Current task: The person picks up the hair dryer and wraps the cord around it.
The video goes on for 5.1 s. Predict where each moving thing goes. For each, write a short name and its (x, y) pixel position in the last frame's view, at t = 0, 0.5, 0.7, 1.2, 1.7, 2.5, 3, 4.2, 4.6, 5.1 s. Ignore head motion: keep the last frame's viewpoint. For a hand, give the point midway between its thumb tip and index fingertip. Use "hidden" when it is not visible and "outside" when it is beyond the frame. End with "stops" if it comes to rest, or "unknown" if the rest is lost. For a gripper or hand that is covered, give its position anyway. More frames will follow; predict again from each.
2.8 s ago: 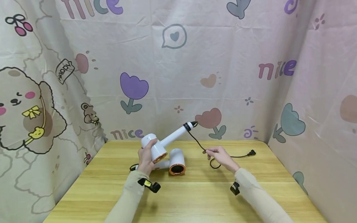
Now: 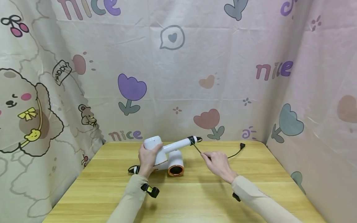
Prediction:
white hair dryer with black cord: (166, 149) (164, 147) (165, 146) (167, 148) (173, 155) (173, 162) (174, 162) (167, 148) stops
left hand: (152, 143) (148, 143) (149, 144) (154, 144) (161, 151) (163, 152) (162, 152) (151, 143) stops
right hand: (199, 156) (201, 159) (203, 161) (211, 159) (211, 145) (207, 135) (204, 138) (199, 152) (201, 158) (203, 162)

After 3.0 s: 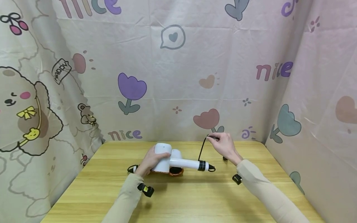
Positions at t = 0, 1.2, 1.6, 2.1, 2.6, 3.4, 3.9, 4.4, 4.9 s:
white hair dryer with black cord: (173, 162) (166, 148) (165, 148) (166, 148) (163, 144) (169, 150) (173, 158) (174, 164) (174, 163)
left hand: (162, 151) (150, 142) (150, 143) (150, 143) (147, 143) (155, 146) (162, 153) stops
right hand: (204, 138) (199, 152) (200, 158) (203, 161) (208, 164) (214, 162) (211, 146) (212, 135) (208, 128)

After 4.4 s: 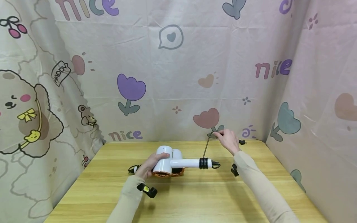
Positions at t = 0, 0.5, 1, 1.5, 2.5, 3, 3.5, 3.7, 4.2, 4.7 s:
white hair dryer with black cord: (174, 164) (174, 162) (172, 156) (172, 158) (166, 145) (165, 144) (170, 147) (174, 151) (178, 157) (176, 159)
left hand: (164, 156) (164, 155) (159, 150) (159, 151) (151, 141) (149, 141) (156, 145) (160, 147) (165, 155) (163, 154)
right hand: (212, 134) (208, 128) (203, 127) (202, 131) (202, 143) (202, 155) (210, 153) (211, 149) (210, 140) (206, 130)

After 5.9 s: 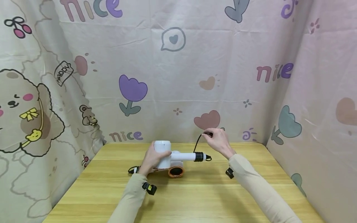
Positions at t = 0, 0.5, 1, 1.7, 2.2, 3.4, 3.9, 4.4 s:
white hair dryer with black cord: (173, 157) (172, 153) (170, 150) (167, 146) (174, 150) (181, 166) (184, 162) (193, 157)
left hand: (161, 149) (159, 147) (156, 144) (152, 142) (159, 147) (170, 155) (172, 152) (179, 148)
right hand: (199, 135) (200, 142) (199, 146) (196, 152) (201, 156) (200, 154) (201, 155) (209, 155)

